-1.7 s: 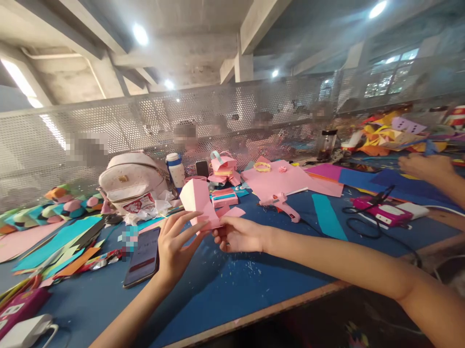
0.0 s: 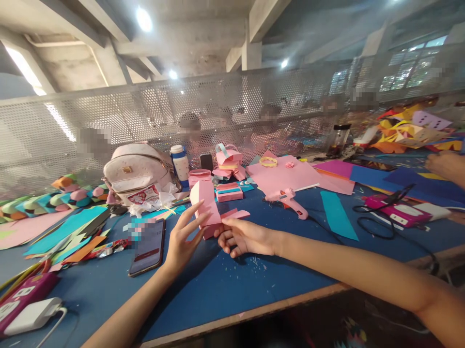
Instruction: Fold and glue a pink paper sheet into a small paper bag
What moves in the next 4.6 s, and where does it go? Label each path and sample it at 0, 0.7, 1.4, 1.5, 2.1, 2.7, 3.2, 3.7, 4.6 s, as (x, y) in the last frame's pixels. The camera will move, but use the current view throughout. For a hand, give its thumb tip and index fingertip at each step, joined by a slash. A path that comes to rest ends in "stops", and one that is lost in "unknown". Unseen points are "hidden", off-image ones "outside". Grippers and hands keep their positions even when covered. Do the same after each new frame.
folded pink paper sheet: (207, 209) (211, 213) (217, 214) (217, 214) (218, 212) (219, 209) (214, 207) (217, 208) (215, 225)
left hand: (205, 226)/(213, 213) (201, 224)/(200, 202) (202, 226)/(208, 209) (201, 227)/(209, 211) (209, 230)/(205, 204) (212, 236)/(207, 207) (211, 231)/(217, 213) (208, 229)/(215, 216) (201, 223)/(200, 203)
right hand: (220, 221)/(218, 240) (212, 227)/(210, 230) (220, 238)/(220, 239) (220, 237)/(223, 240) (222, 234)/(208, 236) (224, 239)/(212, 241) (222, 234)/(214, 238) (217, 232)/(217, 233) (221, 216)/(222, 219)

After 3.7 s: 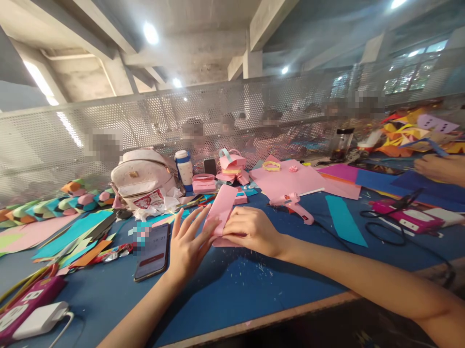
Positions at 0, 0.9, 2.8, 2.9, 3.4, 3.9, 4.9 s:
folded pink paper sheet: (222, 213) (220, 229) (231, 270) (232, 273) (226, 269) (226, 272) (228, 275)
pink hot glue gun: (293, 204) (293, 204) (293, 204) (293, 204) (293, 204) (287, 194) hidden
left hand: (212, 234)/(220, 220) (206, 227)/(205, 208) (228, 215)/(231, 217) (228, 217)/(230, 222) (220, 218)/(224, 222) (221, 220)/(225, 225) (224, 222)/(226, 225)
right hand: (222, 237)/(222, 237) (226, 220)/(227, 223) (240, 210)/(240, 204) (257, 210)/(257, 208) (320, 215)/(320, 212) (285, 205)/(282, 207) unknown

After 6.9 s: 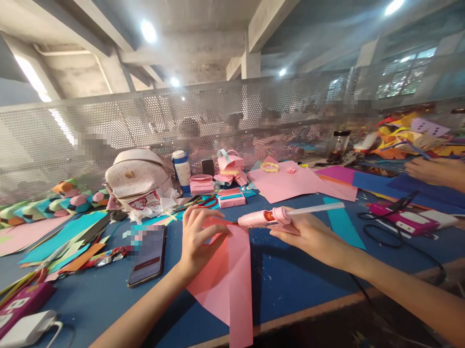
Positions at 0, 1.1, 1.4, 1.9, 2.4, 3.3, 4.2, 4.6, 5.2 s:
pink hot glue gun: (272, 218) (276, 219) (277, 219) (281, 221) (285, 223) (285, 209) (286, 200) (286, 211) (290, 212)
right hand: (271, 230)/(269, 230) (275, 231)/(268, 228) (277, 231)/(270, 230) (281, 234)/(277, 234) (284, 234)/(287, 235) (283, 220)/(284, 229) (282, 212)/(277, 209) (288, 221)/(288, 222) (249, 212)/(236, 215)

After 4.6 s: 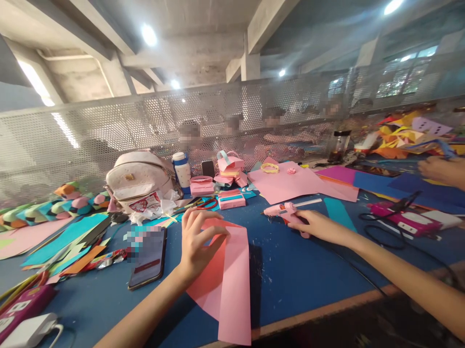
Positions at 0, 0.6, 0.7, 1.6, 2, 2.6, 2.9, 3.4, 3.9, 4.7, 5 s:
folded pink paper sheet: (225, 278) (227, 278) (226, 278) (224, 281) (222, 282) (221, 281) (221, 283) (217, 285) (218, 287) (204, 280) (211, 270)
right hand: (289, 222)/(288, 224) (248, 214)/(236, 217) (240, 217)/(230, 221) (237, 220)/(228, 224) (238, 220)/(231, 221) (247, 232)/(242, 229) (244, 234)/(243, 233) (244, 236)/(244, 237) (242, 238)/(242, 239) (241, 237)/(240, 239) (241, 239)/(229, 211)

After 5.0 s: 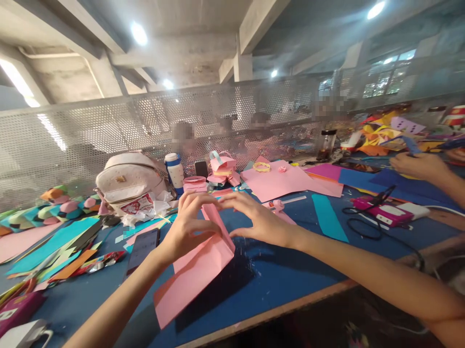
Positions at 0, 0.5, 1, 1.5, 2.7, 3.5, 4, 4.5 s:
folded pink paper sheet: (200, 266) (218, 261) (218, 240) (211, 229) (221, 239) (221, 239) (222, 238) (218, 246)
left hand: (219, 226)/(223, 233) (235, 247)/(233, 254) (204, 254)/(185, 224) (220, 252)/(185, 211) (221, 269)/(201, 226) (217, 259)/(200, 225) (219, 264)/(205, 225) (195, 231)/(186, 204)
right hand: (229, 235)/(217, 209) (228, 244)/(213, 238) (227, 235)/(231, 237) (220, 230)/(223, 232) (235, 257)/(232, 264) (231, 265)/(229, 267) (231, 263)/(229, 268) (239, 239)/(237, 245)

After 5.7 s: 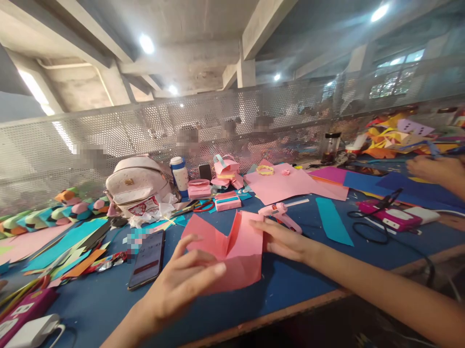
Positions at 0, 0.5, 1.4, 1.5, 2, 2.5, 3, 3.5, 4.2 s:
folded pink paper sheet: (229, 253) (236, 265) (241, 277) (236, 277) (239, 276) (221, 257) (223, 242) (221, 244) (220, 246)
left hand: (204, 275)/(222, 266) (204, 268)/(214, 242) (227, 234)/(225, 230) (227, 235)/(225, 232) (225, 231)/(223, 231) (220, 228)/(225, 230) (216, 223)/(223, 229) (218, 226)/(225, 229) (216, 222)/(221, 227)
right hand: (248, 222)/(243, 224) (236, 210)/(248, 214) (224, 232)/(228, 228) (223, 233)/(227, 229) (220, 228)/(217, 222) (219, 225)/(213, 222) (223, 222)/(215, 226) (220, 223)/(214, 226) (223, 224)/(219, 231)

